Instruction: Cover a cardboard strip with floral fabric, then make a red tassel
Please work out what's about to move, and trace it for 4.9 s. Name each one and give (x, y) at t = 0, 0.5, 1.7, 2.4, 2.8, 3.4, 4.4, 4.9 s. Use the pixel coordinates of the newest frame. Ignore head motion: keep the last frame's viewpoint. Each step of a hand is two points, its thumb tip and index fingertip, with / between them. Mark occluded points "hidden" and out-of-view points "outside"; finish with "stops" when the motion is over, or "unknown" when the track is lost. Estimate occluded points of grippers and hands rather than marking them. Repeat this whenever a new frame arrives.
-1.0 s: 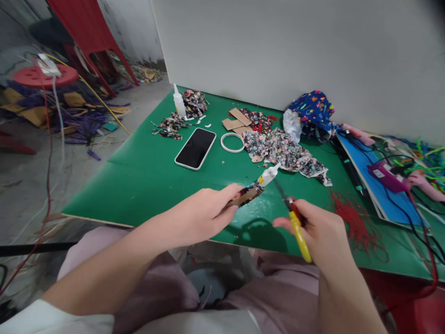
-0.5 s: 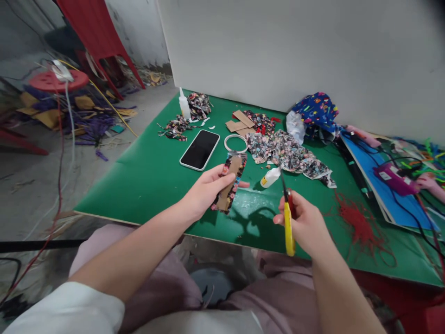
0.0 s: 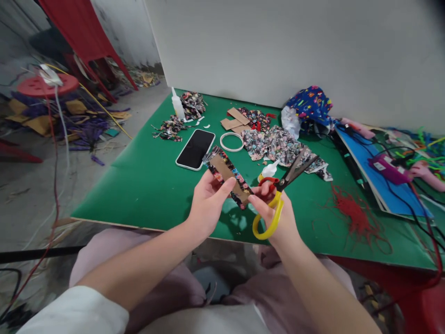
floral fabric-covered cardboard strip: (228, 176) (217, 175) (206, 170) (210, 174) (212, 174) (209, 171) (194, 162) (186, 162)
red and yellow handled scissors: (277, 190) (273, 183) (271, 193) (271, 194) (271, 194) (272, 193) (272, 193) (259, 190)
left hand: (236, 178)/(230, 168) (244, 183)/(239, 184) (233, 183)/(233, 172) (230, 184)/(229, 179) (230, 184)/(230, 180) (231, 184)/(230, 179) (213, 159)/(220, 165) (204, 158)/(215, 163)
right hand: (249, 197)/(262, 195) (252, 191)/(262, 184) (265, 194)/(275, 187) (265, 196)/(275, 189) (266, 195)/(276, 191) (283, 191)/(280, 190) (249, 207)/(270, 190) (250, 200)/(267, 193)

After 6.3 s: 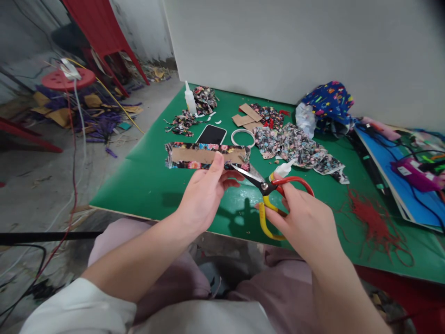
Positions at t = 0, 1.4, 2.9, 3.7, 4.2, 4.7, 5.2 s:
floral fabric-covered cardboard strip: (207, 157) (210, 157) (234, 162) (240, 166) (255, 176) (275, 168) (257, 192)
red and yellow handled scissors: (270, 191) (268, 191) (308, 206) (320, 206) (328, 208) stops
left hand: (221, 154)/(234, 159) (225, 155)/(236, 160) (253, 184)/(245, 168) (255, 182)/(253, 187) (257, 194)/(259, 198) (258, 193)/(263, 179) (245, 179)/(257, 174)
right hand: (262, 204)/(276, 183) (263, 206)/(276, 198) (310, 215)/(316, 211) (323, 196)/(318, 190) (263, 188)/(260, 187) (278, 175)/(273, 177) (262, 181)/(257, 172)

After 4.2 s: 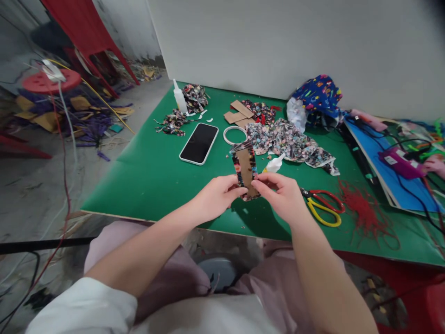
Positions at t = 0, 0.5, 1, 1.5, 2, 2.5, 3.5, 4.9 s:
floral fabric-covered cardboard strip: (245, 172) (265, 162) (249, 187) (147, 123) (188, 145) (227, 187) (277, 190) (277, 190)
glue bottle with yellow label: (273, 166) (273, 166) (273, 166) (274, 166) (228, 187) (272, 152) (335, 179) (334, 182)
left hand: (249, 189)/(251, 194) (248, 188)/(253, 174) (235, 175)/(248, 170) (173, 138)/(177, 132) (196, 137)/(193, 138) (236, 190)/(229, 189) (317, 239)/(323, 221) (318, 210)/(319, 194)
right hand: (254, 183)/(252, 183) (268, 169)/(263, 172) (253, 176)/(248, 167) (264, 171)/(275, 156) (221, 190)/(217, 185) (278, 151)/(272, 152) (325, 187)/(330, 189) (328, 190)/(330, 191)

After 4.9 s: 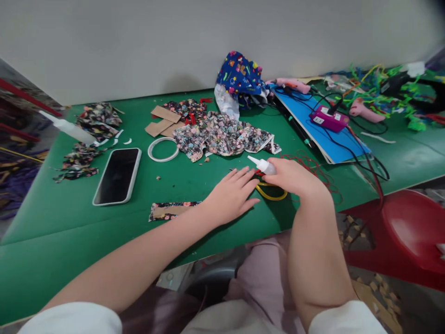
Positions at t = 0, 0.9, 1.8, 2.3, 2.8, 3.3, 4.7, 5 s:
glue bottle with yellow label: (267, 168) (267, 169) (268, 177) (267, 185) (266, 186) (266, 186) (276, 165) (249, 163)
left hand: (260, 203)/(260, 184) (228, 177)/(225, 167) (227, 171)/(229, 168) (235, 159)/(230, 150) (231, 167)/(230, 154) (236, 170)/(234, 154) (244, 198)/(240, 171) (209, 185)/(201, 164)
right hand: (267, 177)/(270, 176) (266, 178)/(270, 177) (268, 181)/(264, 179) (264, 189)/(263, 185) (264, 190)/(262, 185) (264, 189)/(262, 185) (268, 174)/(277, 173) (245, 171)/(248, 168)

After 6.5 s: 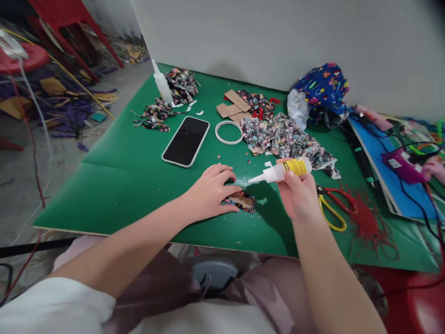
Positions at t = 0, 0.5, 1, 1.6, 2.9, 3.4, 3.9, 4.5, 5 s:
glue bottle with yellow label: (284, 171) (283, 174) (271, 176) (272, 175) (269, 175) (271, 176) (271, 177) (276, 183) (274, 178)
left hand: (238, 210)/(242, 191) (243, 207)/(241, 192) (249, 205)/(246, 195) (236, 188)/(237, 189) (241, 192)/(238, 183) (238, 184)/(234, 184) (241, 188)/(237, 187) (239, 189)/(238, 194) (238, 187)/(238, 190)
right hand: (282, 171)/(281, 162) (282, 163)/(276, 168) (270, 167)/(264, 171) (275, 166)/(267, 169) (278, 170)/(266, 167) (271, 178)/(268, 166) (272, 182)/(269, 166) (276, 193)/(279, 165) (269, 182)/(274, 166)

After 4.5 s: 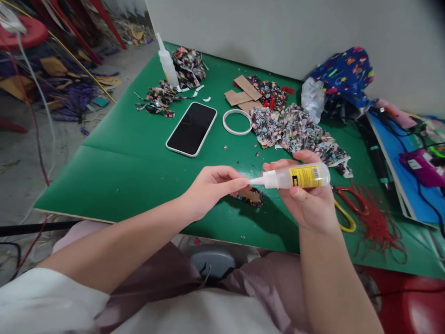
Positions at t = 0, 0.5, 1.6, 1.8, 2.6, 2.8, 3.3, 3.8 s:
glue bottle with yellow label: (294, 177) (290, 172) (294, 169) (292, 166) (288, 164) (292, 162) (287, 162) (287, 162)
left hand: (249, 182)/(247, 188) (249, 180)/(248, 183) (249, 178)/(248, 182) (250, 180)/(251, 178) (246, 184)/(247, 187) (248, 188)/(252, 188) (250, 185)/(253, 186) (249, 189)/(245, 191)
right hand: (294, 189)/(298, 157) (285, 176)/(289, 159) (302, 175)/(299, 152) (302, 170)/(297, 152) (294, 167)/(297, 152) (301, 163)/(297, 150) (294, 161)/(292, 152) (293, 162)/(293, 153)

